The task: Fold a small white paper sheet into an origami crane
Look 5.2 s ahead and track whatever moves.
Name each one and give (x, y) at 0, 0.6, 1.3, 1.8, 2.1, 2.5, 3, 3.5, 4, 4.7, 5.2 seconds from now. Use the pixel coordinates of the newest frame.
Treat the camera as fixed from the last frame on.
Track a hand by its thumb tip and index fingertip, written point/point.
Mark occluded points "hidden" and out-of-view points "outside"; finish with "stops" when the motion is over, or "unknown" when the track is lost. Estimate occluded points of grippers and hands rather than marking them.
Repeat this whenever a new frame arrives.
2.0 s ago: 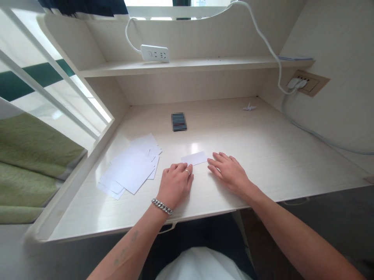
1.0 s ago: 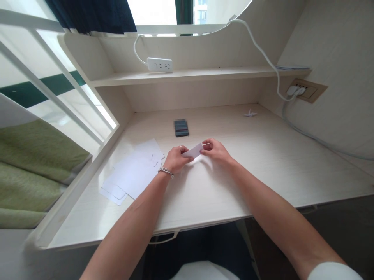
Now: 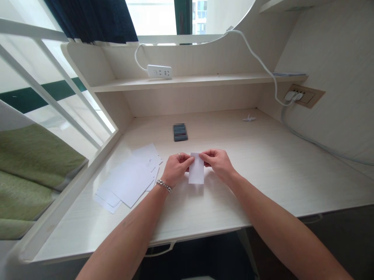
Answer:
small folded white paper: (196, 168) (194, 165) (192, 157) (193, 161) (193, 161) (196, 159) (194, 159) (193, 159) (190, 157) (195, 173) (200, 159)
left hand: (196, 157)/(193, 160) (192, 155)/(189, 159) (186, 154)/(182, 156) (187, 153)/(186, 158) (186, 154)/(186, 159) (189, 159)/(189, 151) (188, 156)/(185, 161) (188, 155)/(185, 159) (187, 153)/(184, 154) (193, 163)/(195, 166) (187, 154)/(188, 157)
right hand: (198, 153)/(200, 157) (193, 159)/(197, 166) (198, 157)/(198, 159) (199, 156)/(201, 159) (200, 155)/(201, 157) (201, 156)/(203, 157) (200, 154)/(201, 157) (200, 157)/(199, 158) (195, 162)/(198, 164) (196, 158)/(198, 161) (206, 147)/(207, 150)

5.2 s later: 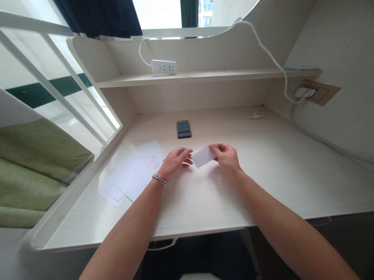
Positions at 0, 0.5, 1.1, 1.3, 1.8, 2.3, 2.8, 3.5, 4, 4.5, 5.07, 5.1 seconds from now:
small folded white paper: (204, 156) (200, 169) (194, 159) (191, 165) stops
left hand: (190, 151)/(192, 154) (194, 159)/(194, 162) (190, 156)/(188, 158) (194, 161)/(193, 161) (193, 158)/(193, 155) (194, 159)/(194, 160) (195, 160)/(195, 160) (196, 163)/(196, 162) (191, 157)/(196, 157) (197, 161)/(195, 161) stops
right hand: (210, 144)/(211, 147) (203, 162)/(201, 166) (201, 156)/(201, 159) (200, 161)/(198, 161) (199, 159)/(196, 156) (203, 157)/(197, 157) (198, 160)/(196, 159) (198, 165)/(195, 162) (197, 163)/(196, 161) (197, 162)/(196, 162) (198, 160)/(197, 158) (198, 160)/(197, 158)

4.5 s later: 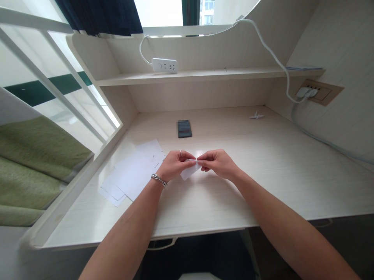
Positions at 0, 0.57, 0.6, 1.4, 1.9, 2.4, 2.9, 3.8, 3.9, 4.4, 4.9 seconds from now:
left hand: (197, 161)/(195, 161) (197, 161)/(196, 160) (197, 162)/(196, 160) (196, 159)/(195, 159) (190, 150)/(191, 148) (198, 161)/(196, 159) (196, 159)/(194, 161) (197, 162)/(195, 163) stops

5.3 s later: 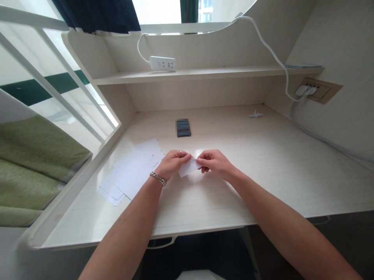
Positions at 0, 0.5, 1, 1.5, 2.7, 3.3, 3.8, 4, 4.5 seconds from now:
small folded white paper: (189, 166) (188, 164) (186, 159) (191, 164) (188, 161) (197, 166) (188, 159) (194, 163) (188, 158)
left hand: (194, 156)/(192, 163) (194, 156)/(192, 160) (188, 151)/(185, 156) (194, 156)/(192, 160) (191, 153)/(188, 158) (198, 159)/(196, 163) (187, 151)/(185, 156) (194, 156)/(193, 160) (189, 149)/(187, 153)
right hand: (196, 161)/(197, 165) (197, 159)/(198, 163) (202, 151)/(204, 158) (197, 160)/(198, 164) (200, 160)/(203, 165) (200, 161)/(201, 166) (204, 157)/(202, 161) (201, 160)/(200, 164) (201, 154)/(201, 157)

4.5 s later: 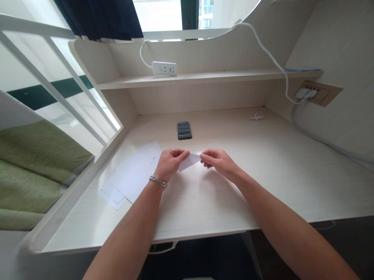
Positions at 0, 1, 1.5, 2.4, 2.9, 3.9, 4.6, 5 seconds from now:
small folded white paper: (189, 161) (196, 163) (198, 164) (195, 168) (193, 167) (194, 168) (192, 166) (193, 165)
left hand: (189, 152)/(187, 156) (197, 164)/(197, 162) (196, 164)/(197, 165) (195, 162)/(195, 158) (193, 161)/(194, 159) (195, 160)/(195, 156) stops
right hand: (202, 157)/(201, 160) (202, 162)/(204, 167) (200, 159)/(201, 163) (198, 163)/(197, 162) (197, 165)/(194, 161) (198, 165)/(199, 162) stops

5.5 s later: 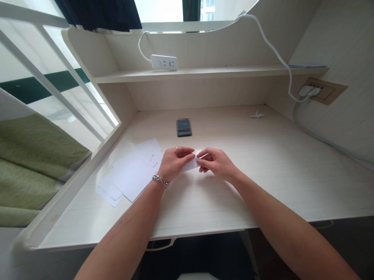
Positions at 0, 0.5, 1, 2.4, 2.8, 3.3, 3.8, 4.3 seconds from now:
small folded white paper: (192, 163) (192, 162) (195, 157) (192, 154) (192, 155) (194, 159) (194, 159) (192, 156)

